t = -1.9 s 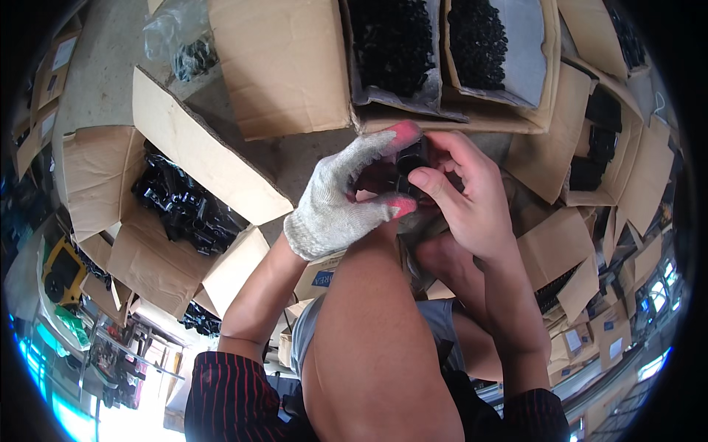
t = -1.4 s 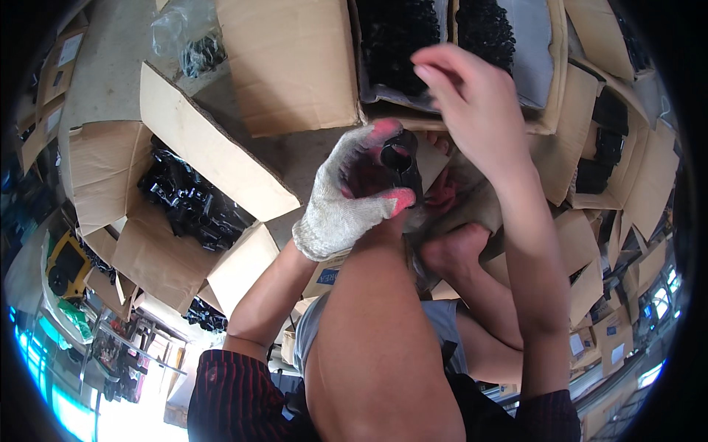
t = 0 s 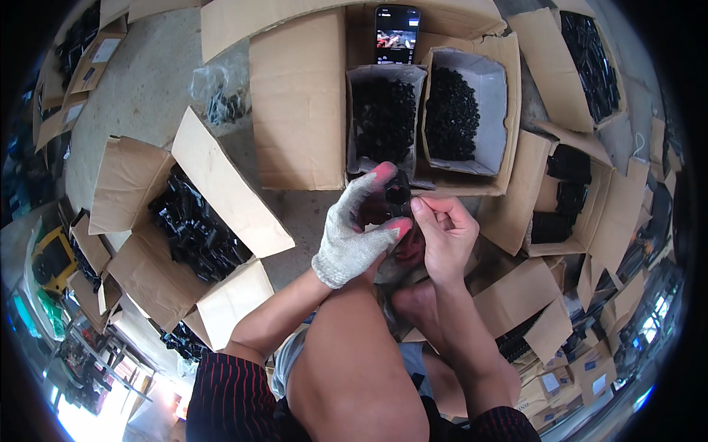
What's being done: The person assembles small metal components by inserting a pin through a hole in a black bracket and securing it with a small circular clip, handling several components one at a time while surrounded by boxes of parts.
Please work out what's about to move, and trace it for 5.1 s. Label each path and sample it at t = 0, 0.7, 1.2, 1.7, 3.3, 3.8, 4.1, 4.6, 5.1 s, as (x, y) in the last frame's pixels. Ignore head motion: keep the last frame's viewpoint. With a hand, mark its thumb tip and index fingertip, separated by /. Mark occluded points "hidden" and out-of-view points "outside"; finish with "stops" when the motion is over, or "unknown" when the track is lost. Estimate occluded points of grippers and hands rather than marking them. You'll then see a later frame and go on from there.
black metal bracket: (398, 197) (403, 186) (400, 178) (402, 177) (405, 174) stops
left hand: (403, 229)/(382, 169) (403, 204)/(407, 183) (397, 191)/(400, 176) (400, 194)/(393, 188) (414, 202)/(398, 195) stops
right hand: (415, 204)/(418, 203) (417, 187)/(411, 183) (448, 135)/(445, 128) (440, 149)/(439, 141) (424, 188)/(429, 181) (418, 184)/(426, 177) (418, 185)/(425, 175) (420, 188)/(425, 180) (417, 185)/(429, 183)

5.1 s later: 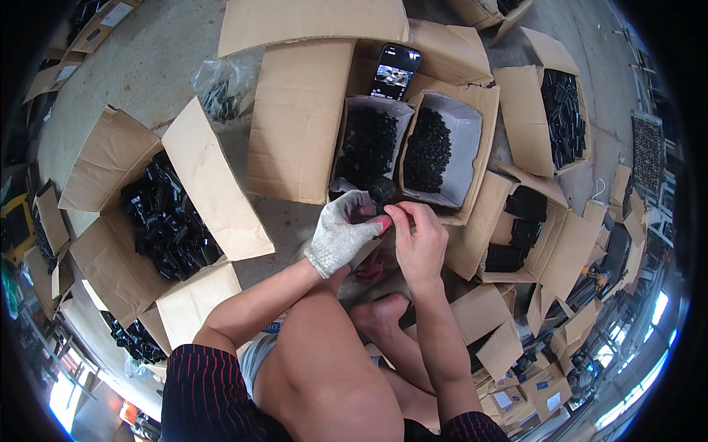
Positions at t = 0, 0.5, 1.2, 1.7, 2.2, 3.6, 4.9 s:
left hand: (385, 224)/(374, 213) (384, 224)/(374, 211) (387, 224)/(373, 216) (386, 224)/(372, 215) (385, 224)/(371, 216) (372, 223)/(363, 214) (388, 244)/(384, 199)
right hand: (390, 209)/(401, 209) (387, 206)/(399, 208) (396, 214)/(400, 206) (394, 213)/(401, 209) (390, 206)/(400, 212) (375, 211)/(396, 218) (503, 214)/(508, 215)

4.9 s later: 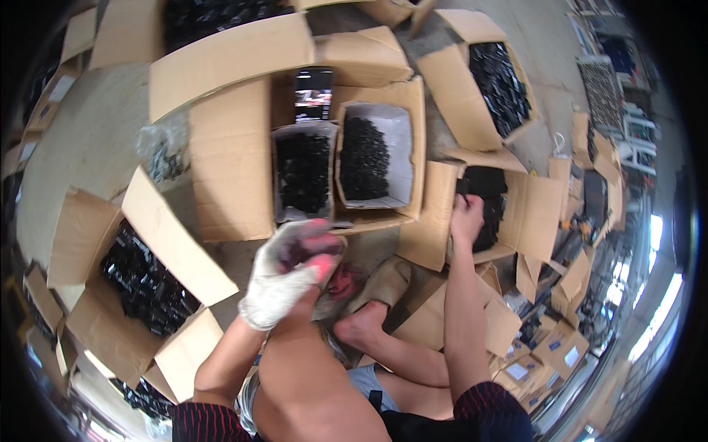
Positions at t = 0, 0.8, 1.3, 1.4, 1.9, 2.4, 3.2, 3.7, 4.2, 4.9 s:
black metal bracket: (462, 190) (349, 234) (337, 240) (337, 240) (339, 244) (323, 246) (290, 244) (294, 240) (316, 242) (324, 239)
left hand: (328, 263)/(320, 220) (340, 251)/(334, 228) (332, 270)/(329, 223) (331, 272)/(328, 222) (332, 275)/(332, 224) (325, 275)/(314, 225) (292, 264)/(274, 222) (296, 261)/(277, 218) (317, 263)/(293, 217) (331, 265)/(303, 213)
right hand: (461, 198)/(467, 197) (359, 243)/(359, 221) (337, 252)/(349, 216) (335, 252)/(346, 222) (341, 249)/(349, 224) (322, 243)/(330, 226) (296, 189)/(291, 185) (299, 190)/(296, 183) (337, 234)/(338, 225) (342, 238)/(342, 231)

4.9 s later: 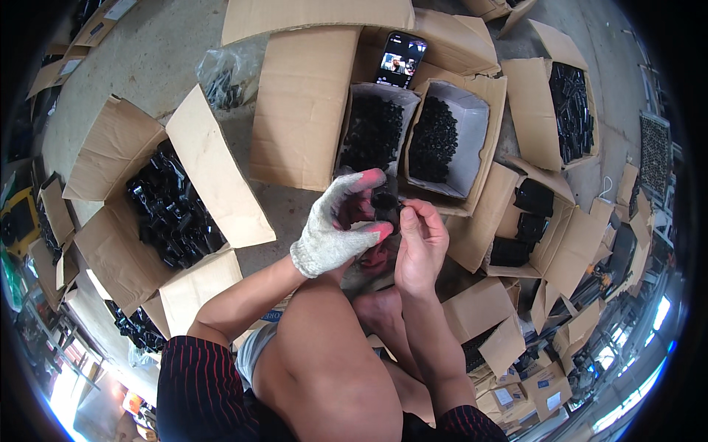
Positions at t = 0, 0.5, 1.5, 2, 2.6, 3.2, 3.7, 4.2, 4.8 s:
black metal bracket: (384, 208) (386, 207) (373, 173) (375, 175) (376, 172) (378, 171) (382, 176) stops
left hand: (384, 236)/(368, 175) (380, 236)/(372, 177) (370, 194)/(365, 179) (373, 197)/(368, 185) (378, 196)/(370, 174) (379, 197)/(371, 177) (383, 201)/(373, 175) stops
right hand: (402, 211)/(404, 204) (394, 214)/(401, 204) (441, 151)/(444, 145) (432, 141)/(438, 140) (387, 184)/(389, 173) (390, 190)/(394, 179) (391, 195)/(400, 190) stops

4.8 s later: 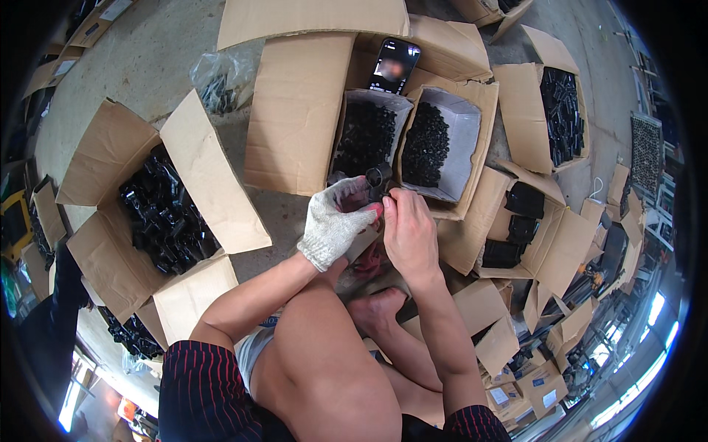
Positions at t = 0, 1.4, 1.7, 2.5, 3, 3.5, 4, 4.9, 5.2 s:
black metal bracket: (378, 183) (380, 183) (381, 182) (378, 185) (363, 177) hidden hidden hidden hidden
black metal bracket: hidden hidden hidden hidden hidden (510, 205) (508, 219) (387, 232) (386, 229)
left hand: (381, 205)/(364, 181) (381, 206)/(366, 182) (382, 206)/(369, 183) (371, 204)/(359, 179) (363, 204)/(352, 180) (174, 242)/(183, 207) (375, 252)/(379, 201) (379, 255)/(380, 218) (379, 253)/(382, 213)
right hand: (387, 201)/(393, 196) (390, 201)/(391, 193) (390, 199)/(396, 196) (382, 201)/(397, 201) (377, 193)/(383, 213) (506, 205)/(514, 208) (522, 226)/(523, 228) (394, 239)/(397, 218) (388, 240)/(395, 216)

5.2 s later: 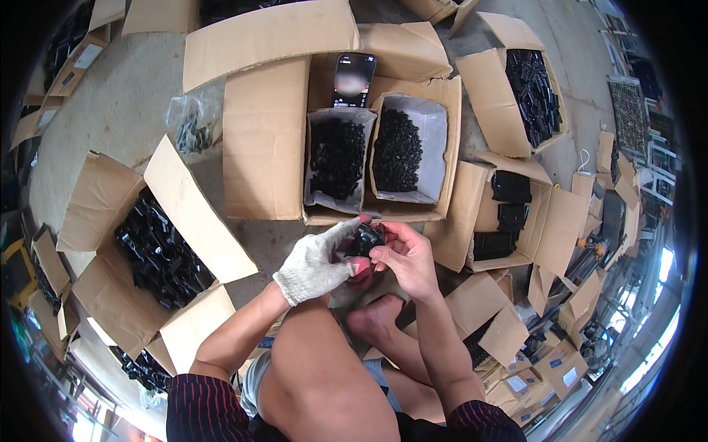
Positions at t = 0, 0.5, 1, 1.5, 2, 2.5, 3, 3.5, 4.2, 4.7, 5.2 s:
black metal bracket: (366, 240) (370, 236) (366, 242) (348, 239) (322, 233) (320, 207) (341, 206) (347, 215) (334, 200) (333, 194) (340, 193)
small black pin: hidden hidden hidden hidden hidden (343, 193) (355, 207) hidden hidden hidden hidden
small black circular clip: hidden hidden hidden hidden hidden hidden hidden hidden hidden (400, 153) (347, 197)
left hand: (362, 264)/(361, 225) (361, 268)/(359, 215) (358, 270)/(356, 215) (353, 271)/(338, 212) (328, 261)/(311, 208) (334, 235)/(306, 183) (350, 242)/(324, 182) (347, 243)/(334, 188) (342, 218)/(342, 209) (346, 218)/(342, 205) (352, 218)/(342, 207)
right hand: (370, 250)/(374, 225) (375, 244)/(383, 213) (364, 245)/(370, 215) (364, 203)/(367, 185) (322, 166)/(320, 163) (351, 190)/(354, 182) (358, 215)/(364, 211) (347, 229)/(353, 216) (401, 159)/(402, 155) (399, 156)/(400, 152) (357, 199)/(355, 191)

